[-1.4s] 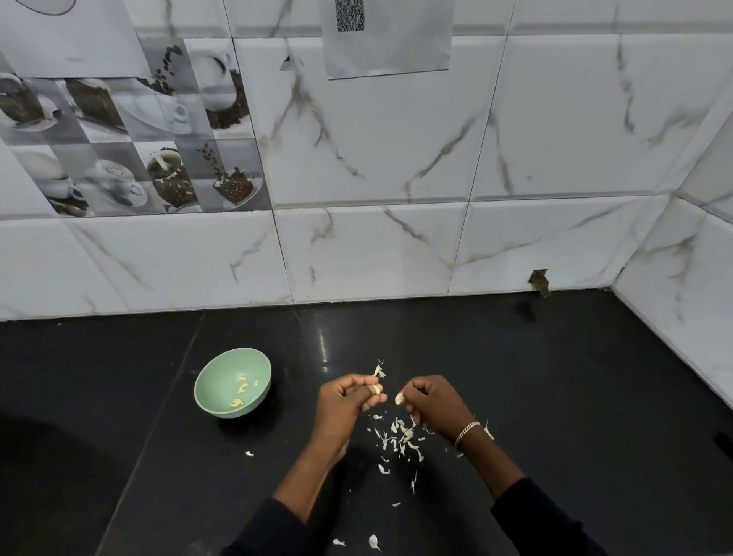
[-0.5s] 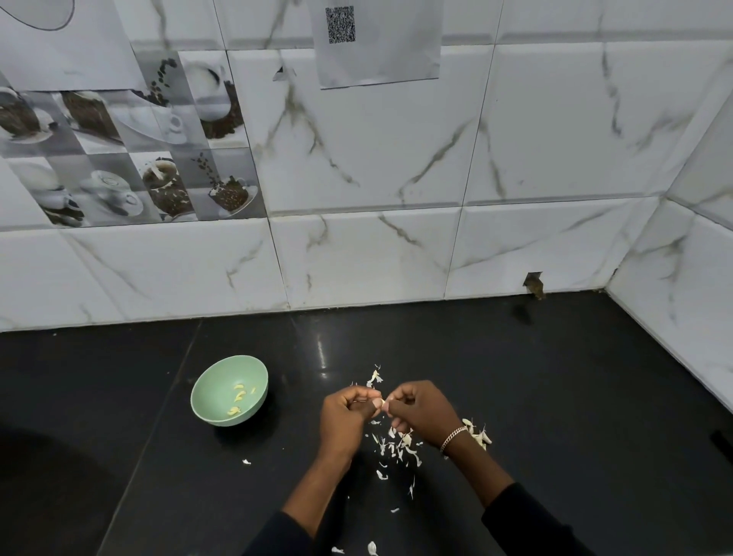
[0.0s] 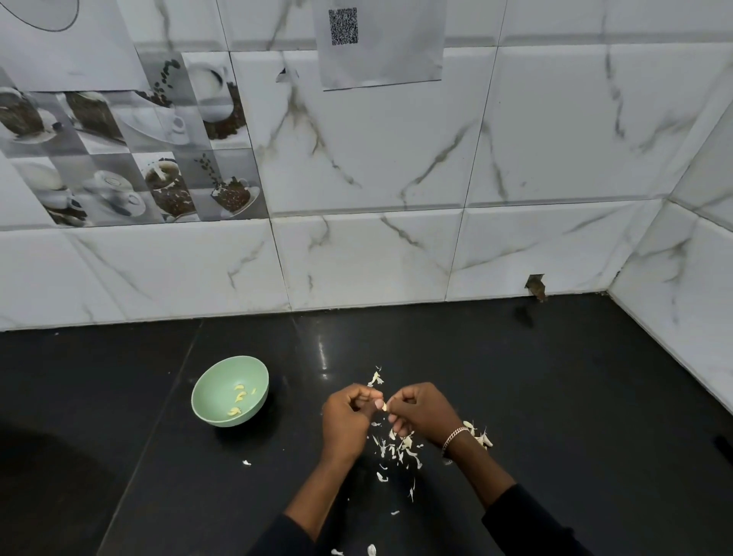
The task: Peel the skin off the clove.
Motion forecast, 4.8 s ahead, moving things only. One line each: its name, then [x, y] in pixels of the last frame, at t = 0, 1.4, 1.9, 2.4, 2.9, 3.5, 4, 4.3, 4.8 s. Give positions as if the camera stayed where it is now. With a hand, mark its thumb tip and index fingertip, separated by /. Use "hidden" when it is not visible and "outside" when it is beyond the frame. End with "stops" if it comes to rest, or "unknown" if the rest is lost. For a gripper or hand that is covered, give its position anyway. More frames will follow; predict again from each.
small garlic clove: [384, 406] [385, 400] [379, 398] [390, 403] [393, 398] [383, 402] [355, 404] [281, 388] [233, 388]
left hand: [379, 404]/[381, 397] [382, 406]/[384, 394] [379, 407]/[379, 395] [388, 407]/[384, 401] [392, 406]/[392, 395] [378, 408]/[380, 400] [353, 411]/[352, 406] [284, 414]/[279, 410] [206, 423]/[206, 420]
right hand: [389, 408]/[390, 416] [407, 401]/[407, 411] [404, 402]/[397, 403] [393, 404]/[394, 411] [395, 406]/[398, 410] [399, 398]/[406, 409] [360, 406]/[358, 403] [284, 394]/[287, 390] [239, 385]/[241, 391]

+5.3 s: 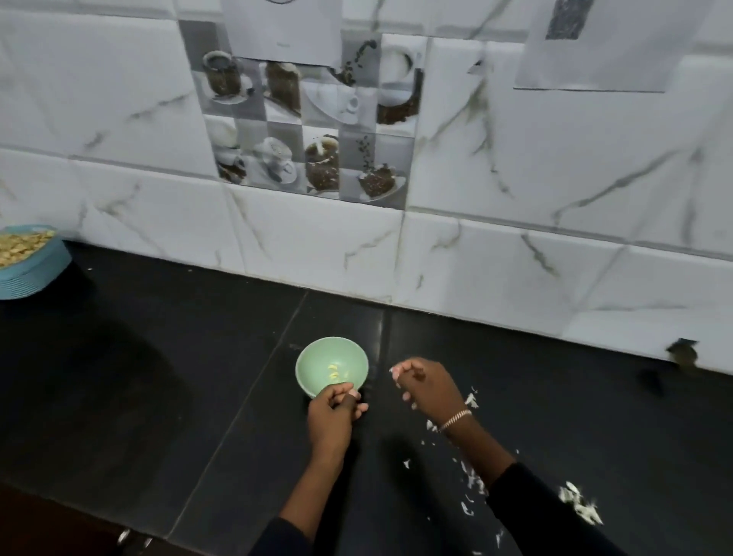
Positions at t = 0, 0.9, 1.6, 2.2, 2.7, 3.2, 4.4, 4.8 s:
small garlic clove: hidden [573, 496] [531, 459] [507, 449] [503, 460] [500, 437] [502, 445] [496, 445]
left hand: [354, 396]/[354, 388] [508, 457]/[514, 455] [524, 465]/[524, 460] [503, 454]/[511, 447] [488, 455]/[498, 463] [493, 441]/[500, 445] [509, 454]/[500, 451] [491, 450]/[496, 458]
right hand: [398, 375]/[396, 378] [566, 501]/[575, 510] [533, 469]/[532, 458] [512, 455]/[507, 453] [503, 462]/[509, 473] [514, 446]/[511, 456] [506, 450]/[503, 450] [502, 446]/[498, 452]

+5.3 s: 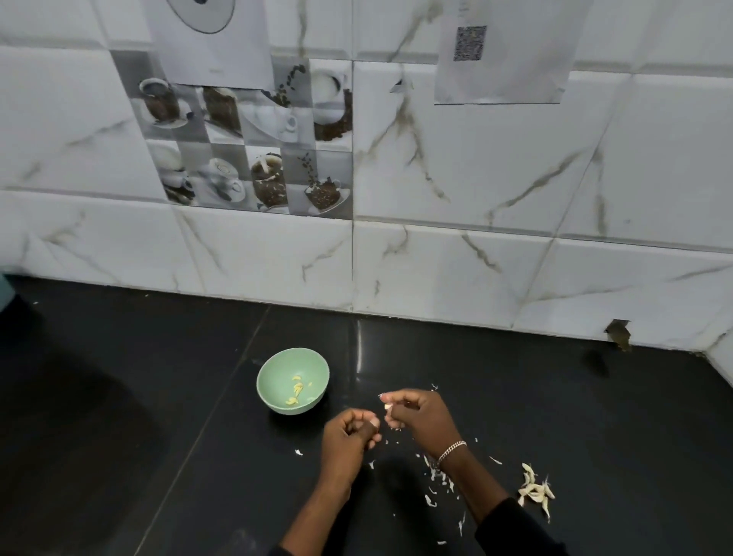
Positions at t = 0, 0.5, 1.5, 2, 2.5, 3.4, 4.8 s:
small garlic clove: [388, 407] [381, 395] [448, 397] [450, 402] [451, 406] [453, 409] [439, 411]
left hand: [375, 425]/[376, 423] [378, 401]/[379, 399] [446, 405]/[441, 393] [451, 409]/[443, 395] [454, 414]/[445, 399] [461, 421]/[447, 398] [441, 416]/[441, 408]
right hand: [392, 413]/[385, 403] [384, 402]/[385, 397] [451, 403]/[462, 376] [452, 407]/[458, 374] [452, 410]/[470, 387] [455, 412]/[474, 384] [461, 438]/[450, 427]

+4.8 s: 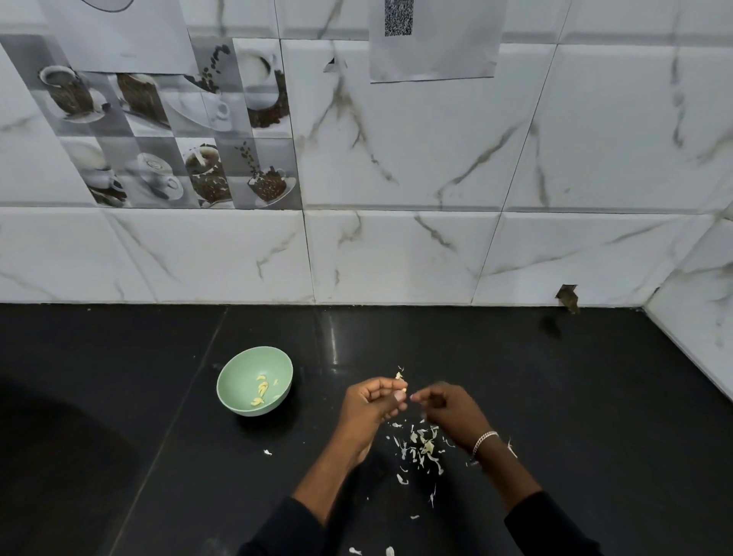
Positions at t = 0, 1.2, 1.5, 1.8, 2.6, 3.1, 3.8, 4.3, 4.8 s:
small garlic clove: [403, 392] [409, 403] [411, 403] [408, 408] [377, 406] [306, 396] [258, 381] hidden hidden
left hand: [405, 397]/[405, 388] [406, 408]/[407, 402] [408, 406]/[408, 399] [401, 408]/[404, 401] [368, 417]/[369, 407] [301, 404]/[292, 397] [227, 427]/[229, 421] [294, 425]/[297, 418] [414, 432]/[417, 431]
right hand: [428, 415]/[416, 406] [413, 408]/[420, 415] [419, 402]/[421, 412] [429, 393]/[430, 413] [391, 414]/[388, 408] [311, 395]/[306, 391] [270, 377]/[258, 384] [328, 392]/[326, 396] [479, 442]/[473, 445]

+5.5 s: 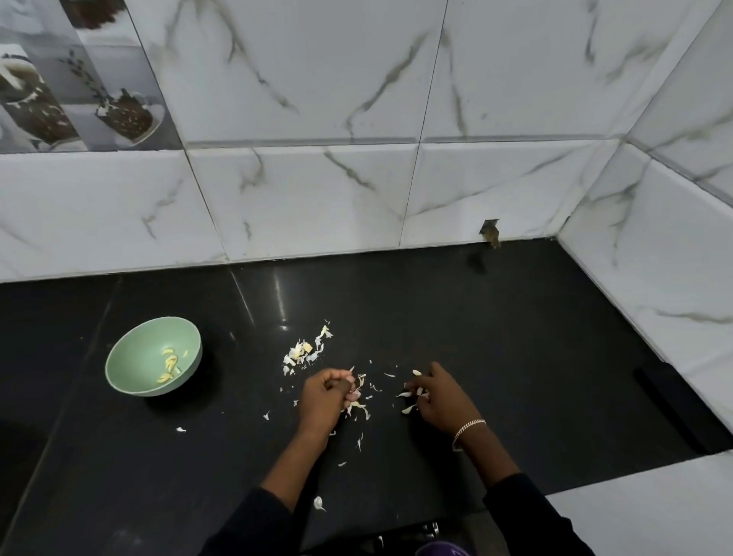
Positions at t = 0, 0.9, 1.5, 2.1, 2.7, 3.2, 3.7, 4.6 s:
small garlic clove: [419, 391] [357, 367] [325, 366] [322, 354] [326, 355] [328, 350] [333, 350] [323, 351]
left hand: [348, 382]/[352, 380] [356, 374]/[357, 373] [320, 372]/[325, 369] [320, 361]/[322, 352] [320, 356]/[324, 354] [324, 353]/[330, 347] [324, 360]/[333, 350] [321, 359]/[324, 354]
right hand: [422, 397]/[408, 391] [355, 371]/[362, 375] [332, 367]/[327, 362] [325, 357]/[331, 363] [324, 358]/[338, 365] [336, 355]/[336, 361] [341, 349]/[341, 356] [369, 361]/[354, 365]

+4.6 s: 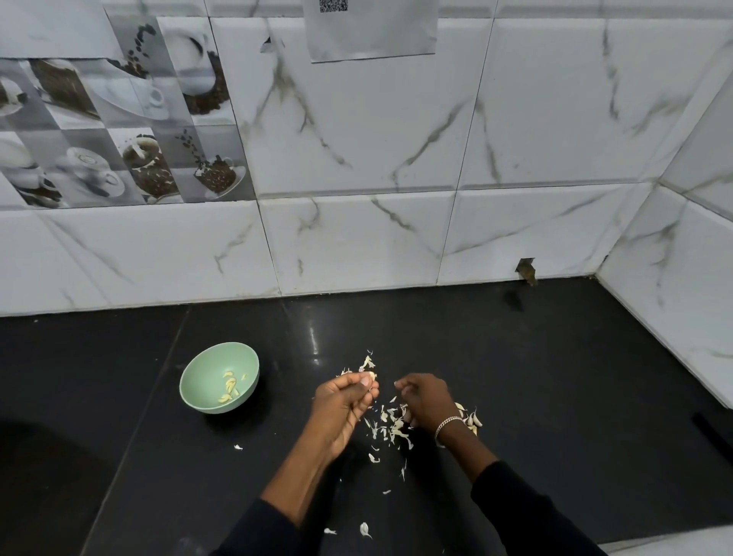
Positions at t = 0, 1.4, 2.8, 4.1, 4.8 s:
left hand: [370, 384]/[373, 379] [371, 379]/[381, 380] [382, 382]/[385, 381] [376, 373]/[380, 377] [378, 371]/[386, 373]
right hand: [412, 390]/[398, 393] [386, 389]/[395, 402] [384, 381]/[389, 386] [384, 379]/[384, 382] [392, 377]/[389, 384]

